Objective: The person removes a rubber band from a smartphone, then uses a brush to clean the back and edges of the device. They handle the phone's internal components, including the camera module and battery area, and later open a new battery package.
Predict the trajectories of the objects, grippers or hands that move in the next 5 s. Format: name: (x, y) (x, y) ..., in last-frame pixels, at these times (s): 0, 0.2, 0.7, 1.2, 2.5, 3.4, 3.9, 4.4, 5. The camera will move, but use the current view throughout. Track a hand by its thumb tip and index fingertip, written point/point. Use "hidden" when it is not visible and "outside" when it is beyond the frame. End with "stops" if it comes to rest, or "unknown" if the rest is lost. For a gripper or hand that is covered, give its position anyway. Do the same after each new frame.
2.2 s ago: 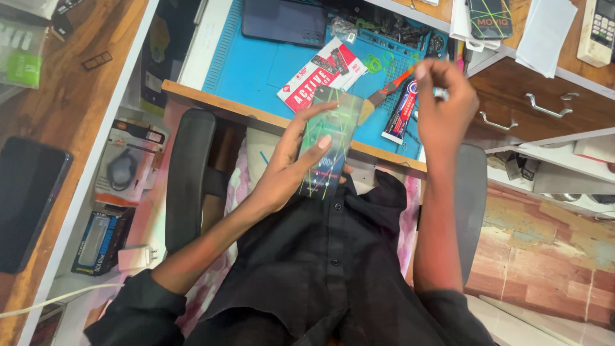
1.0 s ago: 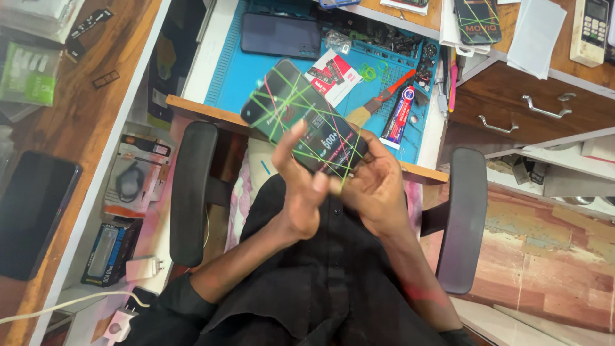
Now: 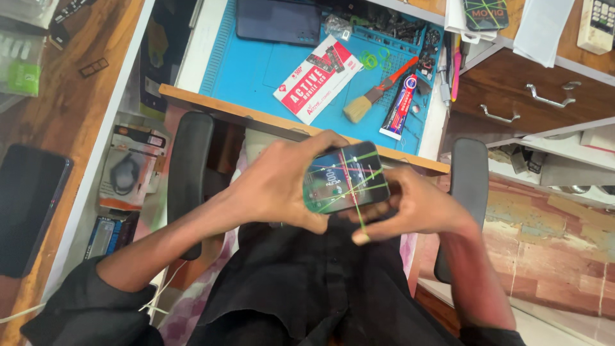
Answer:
phone with 500+ screen film wrapped in green bands: (338, 179) (328, 182) (344, 159) (336, 189) (331, 78) (326, 40) (329, 38) (327, 56) (355, 32)
red and white ACTIVE card: (318, 80) (318, 80) (318, 80) (318, 80) (318, 80) (318, 80) (318, 80) (318, 80) (350, 55)
green rubber band: (359, 213) (392, 216) (410, 171) (356, 186) hidden hidden hidden hidden hidden
left hand: (323, 223)/(345, 147) (338, 216)/(339, 136) (360, 196)/(332, 125) (310, 216)/(353, 156) (253, 61)/(285, 67) (306, 10)/(326, 20) (317, 29)/(321, 26) (328, 101)/(300, 38) (348, 88)/(330, 13)
right hand: (360, 239)/(343, 193) (426, 267)/(397, 261) (376, 184)/(433, 105) (370, 196)/(357, 169) (372, 115)/(365, 102) (336, 92)/(325, 98) (326, 95)/(320, 102) (334, 103)/(332, 111) (346, 78)/(367, 62)

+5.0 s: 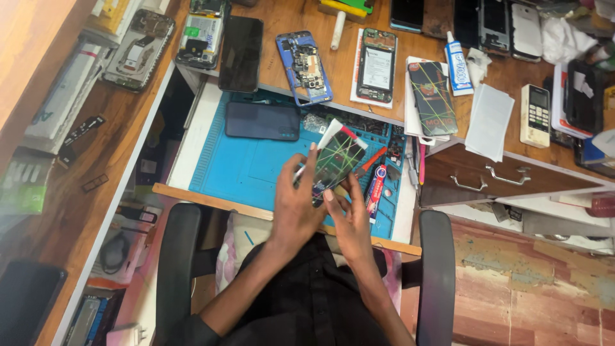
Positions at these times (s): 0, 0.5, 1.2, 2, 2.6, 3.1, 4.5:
phone with 500+ screen film wrapped in green bands: (332, 163) (342, 125) (379, 47) (378, 59) stops
red and white ACTIVE card: (332, 154) (333, 142) (366, 58) (358, 66) stops
backless phone with MOVIQ screen film: (432, 98) (432, 98) (432, 98) (428, 101) (461, 98) (330, 198) (320, 186)
left hand: (329, 199)/(310, 150) (324, 192)/(284, 130) (292, 159)/(296, 155) (311, 168)/(317, 161) (319, 172)/(323, 164) (316, 216)/(321, 144) (327, 202)/(322, 142)
right hand: (326, 194)/(345, 169) (325, 152)/(355, 105) (352, 63)/(406, 48) (406, 116)/(449, 91) (457, 98)/(473, 87) (334, 171)/(325, 197) (333, 170)/(340, 159)

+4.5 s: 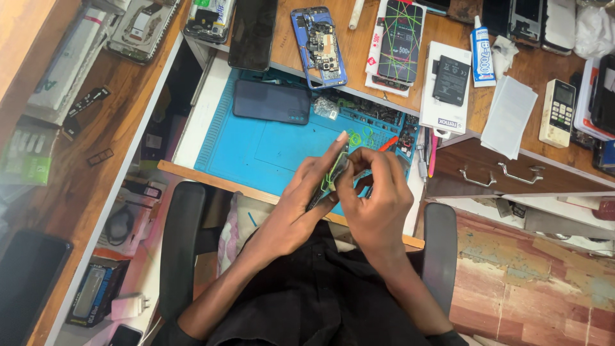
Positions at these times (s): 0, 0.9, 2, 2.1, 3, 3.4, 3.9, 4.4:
backless phone with MOVIQ screen film: (330, 178) (290, 166) (317, 195) (317, 195) (346, 187) (365, 202) (333, 218) (325, 206)
green rubber band: hidden hidden (326, 162) (327, 168) (357, 184) (382, 201) (370, 189) (397, 175)
left hand: (338, 200)/(338, 135) (307, 191)/(301, 132) (330, 199)/(327, 139) (332, 197)/(331, 140) (345, 212)/(363, 156) (348, 234)/(389, 180) (336, 234)/(359, 190) (317, 176)/(354, 191)
right hand: (347, 166)/(356, 155) (371, 183)/(369, 174) (338, 175)/(340, 164) (337, 175)/(340, 167) (363, 198)/(364, 198) (407, 193)/(399, 202) (407, 192)/(401, 211) (382, 187)/(378, 181)

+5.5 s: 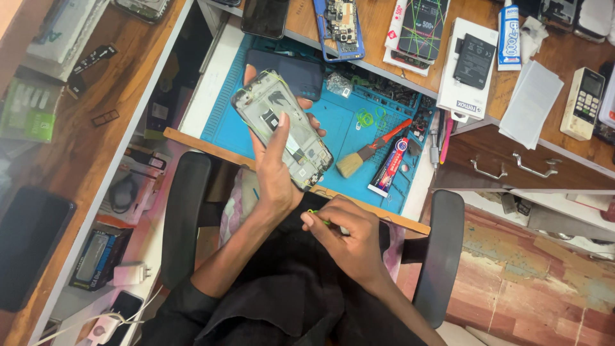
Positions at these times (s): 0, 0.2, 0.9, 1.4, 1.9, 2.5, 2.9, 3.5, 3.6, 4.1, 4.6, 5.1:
backless phone with MOVIQ screen film: (283, 130) (283, 131) (302, 143) (312, 134) (321, 150) (315, 141) (314, 147) (316, 148) (319, 150) (294, 140) (296, 141) (284, 140)
green rubber band: (319, 217) (351, 184) hidden hidden hidden hidden hidden hidden hidden hidden hidden hidden
green rubber band: hidden hidden hidden hidden hidden hidden (335, 136) (346, 154) (348, 153) (323, 169) (337, 178) (350, 168)
left hand: (285, 115)/(270, 83) (279, 114)/(256, 76) (276, 119)/(301, 82) (319, 150)/(321, 92) (325, 167)/(340, 108) (339, 170)/(287, 76) (325, 176)/(315, 93) (322, 183)/(318, 101) (324, 184)/(323, 101) (296, 145)/(310, 110) (292, 138)/(315, 114) (271, 132)/(306, 106)
right hand: (309, 220)/(314, 225) (354, 185)/(350, 189) (344, 121)/(348, 110) (336, 114)/(343, 104) (357, 126)/(353, 125) (346, 152)/(343, 147) (337, 151)/(327, 151) (370, 155)/(358, 156) (368, 157)/(352, 154) (348, 170)/(326, 163) (336, 188)/(324, 178) (350, 175)/(342, 159)

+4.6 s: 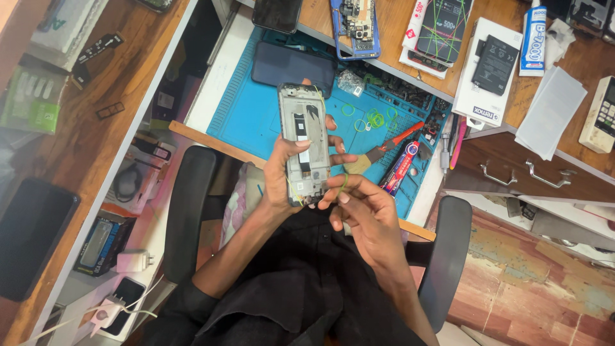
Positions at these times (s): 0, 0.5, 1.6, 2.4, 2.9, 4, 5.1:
backless phone with MOVIQ screen film: (305, 144) (293, 143) (332, 145) (308, 143) (307, 143) (298, 137) (323, 147)
green rubber band: (344, 185) (358, 173) hidden hidden hidden hidden hidden
yellow rubber band: hidden hidden (334, 142) (308, 143) (306, 144) (303, 142) (332, 144)
left hand: (302, 142)/(326, 116) (280, 134)/(317, 109) (351, 181)/(307, 86) (267, 104)/(307, 76) (268, 105)/(303, 79) (259, 104)/(287, 74) (309, 122)/(324, 92)
right hand: (343, 194)/(331, 183) (357, 181)/(350, 164) (350, 150)/(347, 135) (342, 174)/(333, 168) (335, 179)/(332, 175) (344, 184)/(337, 192) (363, 180)/(353, 190)

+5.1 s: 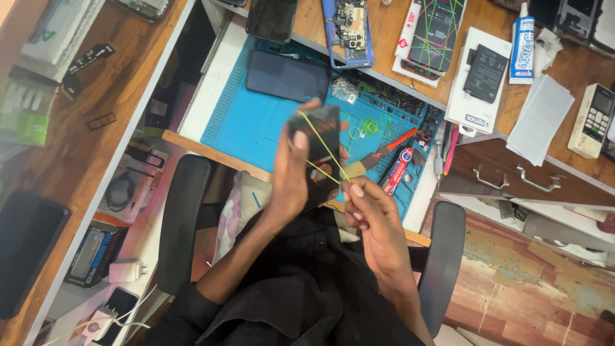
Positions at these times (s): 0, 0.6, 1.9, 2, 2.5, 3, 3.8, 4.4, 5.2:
backless phone with MOVIQ screen film: (315, 157) (336, 168) (316, 165) (320, 164) (324, 163) (318, 163) (310, 162) (304, 140) (293, 131)
yellow rubber band: (324, 154) (333, 162) (352, 134) (352, 136) (344, 136) (346, 139) (354, 136) hidden hidden
left hand: (300, 134)/(315, 102) (334, 158)/(344, 126) (324, 140)/(316, 113) (329, 140)/(321, 113) (331, 140)/(319, 113) (325, 140)/(314, 113) (315, 138)/(305, 111) (300, 111)/(310, 102) (285, 103)/(294, 97)
right hand: (355, 188)/(346, 199) (342, 173)/(330, 173) (354, 138)/(353, 129) (351, 138)/(352, 130) (346, 137)/(350, 131) (342, 143)/(353, 141) (354, 139)/(357, 131) (350, 143)/(361, 127) (365, 128)/(372, 112)

